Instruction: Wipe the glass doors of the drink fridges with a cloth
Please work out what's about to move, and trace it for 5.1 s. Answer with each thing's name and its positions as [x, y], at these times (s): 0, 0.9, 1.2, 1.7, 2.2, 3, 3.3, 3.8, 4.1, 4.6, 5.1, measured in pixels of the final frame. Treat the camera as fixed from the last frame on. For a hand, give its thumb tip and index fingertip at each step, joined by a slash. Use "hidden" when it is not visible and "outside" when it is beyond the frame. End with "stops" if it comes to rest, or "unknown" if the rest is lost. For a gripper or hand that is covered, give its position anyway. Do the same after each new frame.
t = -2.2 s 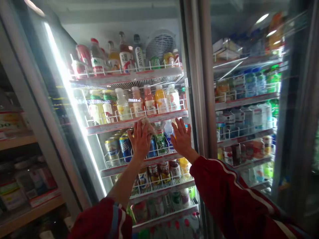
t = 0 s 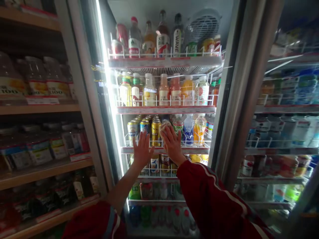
beige cleaning cloth: [166, 129] [139, 126] [128, 129] [115, 135] [125, 131] [131, 136] [147, 123] [162, 125] [163, 143] [180, 146] [203, 142]
left hand: [153, 145]/[149, 134] [124, 150]/[119, 138] [115, 154]/[111, 142] [110, 160]/[106, 148] [116, 157]/[111, 145] [127, 151]/[122, 139] [132, 148]/[126, 136] unknown
right hand: [166, 140]/[161, 132] [139, 138]/[134, 130] [127, 140]/[122, 133] [117, 145]/[109, 140] [126, 141]/[119, 135] [134, 145]/[127, 139] [147, 135]/[140, 127] [162, 137]/[156, 129] [166, 152]/[159, 146] [183, 155]/[177, 149] [202, 153]/[199, 144]

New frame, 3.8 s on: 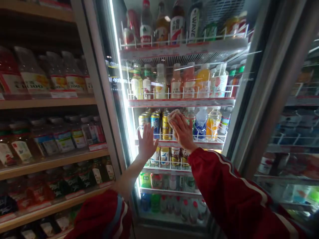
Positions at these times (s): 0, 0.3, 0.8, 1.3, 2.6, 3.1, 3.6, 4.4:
beige cleaning cloth: [174, 118] [175, 136] [193, 140] [218, 136] [175, 130] [144, 137] [130, 138] [127, 128]
right hand: [174, 130]/[169, 122] [178, 145]/[171, 139] [196, 149]/[190, 143] [217, 147]/[213, 138] [177, 144]/[171, 137] [148, 147]/[140, 143] [135, 147]/[127, 144] [132, 134]/[123, 130]

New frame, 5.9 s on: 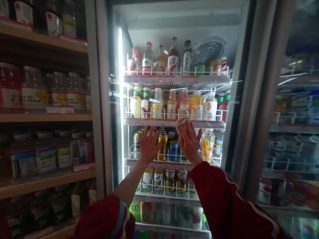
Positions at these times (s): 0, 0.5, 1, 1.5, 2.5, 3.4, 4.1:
beige cleaning cloth: [182, 124] [208, 129] [219, 129] [195, 120] [145, 117] [133, 109] [157, 104]
left hand: [158, 142]/[156, 131] [162, 140]/[160, 129] [176, 139]/[175, 126] [198, 137]/[199, 124] [146, 125]/[146, 115] [138, 115]/[136, 104] [160, 113]/[160, 102]
right hand: [178, 137]/[176, 128] [201, 139]/[204, 128] [213, 141]/[216, 130] [193, 136]/[199, 123] [172, 122]/[171, 110] [174, 121]/[172, 111] [187, 116]/[189, 103]

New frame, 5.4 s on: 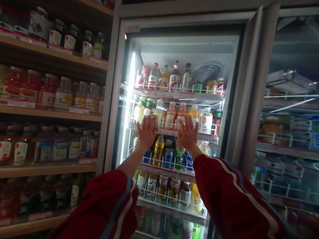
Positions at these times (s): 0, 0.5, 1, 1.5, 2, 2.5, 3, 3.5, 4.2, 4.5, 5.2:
beige cleaning cloth: [152, 122] [136, 128] [145, 134] [145, 137] [152, 135] [150, 135] [155, 135] [156, 134] [177, 138] [161, 133] [171, 137]
left hand: [156, 129]/[155, 121] [142, 134]/[140, 125] [146, 139]/[147, 130] [147, 144]/[147, 134] [151, 142]/[153, 134] [150, 142]/[151, 133] [156, 140]/[157, 131] [160, 142]/[161, 132] [177, 145]/[179, 136] [164, 140]/[164, 130] [176, 144]/[175, 134]
right hand: [179, 130]/[178, 120] [178, 131]/[176, 122] [179, 131]/[177, 122] [179, 131]/[177, 122] [161, 136]/[159, 127] [159, 138]/[157, 129] [169, 135]/[169, 125] [173, 136]/[173, 126] [188, 134]/[189, 124] [188, 137]/[188, 126] [200, 142]/[201, 132]

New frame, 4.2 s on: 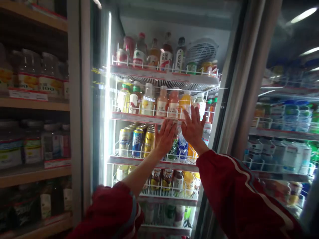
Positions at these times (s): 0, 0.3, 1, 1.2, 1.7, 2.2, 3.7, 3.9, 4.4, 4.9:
beige cleaning cloth: [171, 127] [152, 123] [165, 126] [183, 130] [193, 129] [176, 126] [170, 123] [193, 125] [170, 126] [165, 127]
left hand: [171, 135]/[173, 124] [156, 130]/[155, 119] [169, 134]/[169, 123] [185, 138]/[186, 126] [193, 136]/[195, 126] [179, 134]/[180, 123] [117, 145]/[111, 133] [119, 145]/[112, 133] [116, 156]/[112, 142] [113, 160]/[112, 145]
right hand: [183, 122]/[184, 110] [183, 125]/[183, 113] [196, 129]/[197, 119] [198, 130]/[199, 119] [204, 130]/[206, 118] [201, 132]/[205, 118] [165, 133]/[163, 123] [185, 134]/[189, 123] [164, 137]/[166, 125] unknown

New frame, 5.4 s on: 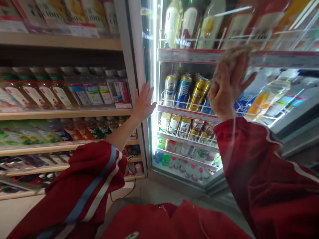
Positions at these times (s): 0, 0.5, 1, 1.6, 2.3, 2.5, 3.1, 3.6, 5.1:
beige cleaning cloth: [233, 62] [164, 83] [161, 86] [195, 85] [265, 81] [297, 86] [304, 82] outside hidden
left hand: [157, 102]/[155, 88] [154, 104]/[150, 90] [157, 99]/[152, 84] [180, 99]/[178, 82] [212, 100]/[219, 79] [223, 102]/[235, 81] [242, 100]/[261, 78] [241, 95]/[258, 73] unknown
right hand: [209, 85]/[216, 68] [164, 96]/[157, 86] [164, 98]/[157, 88] [193, 98]/[189, 88] [245, 98]/[253, 84] [267, 99]/[282, 85] [279, 98]/[293, 84] [292, 91]/[313, 73] [193, 105]/[200, 86]

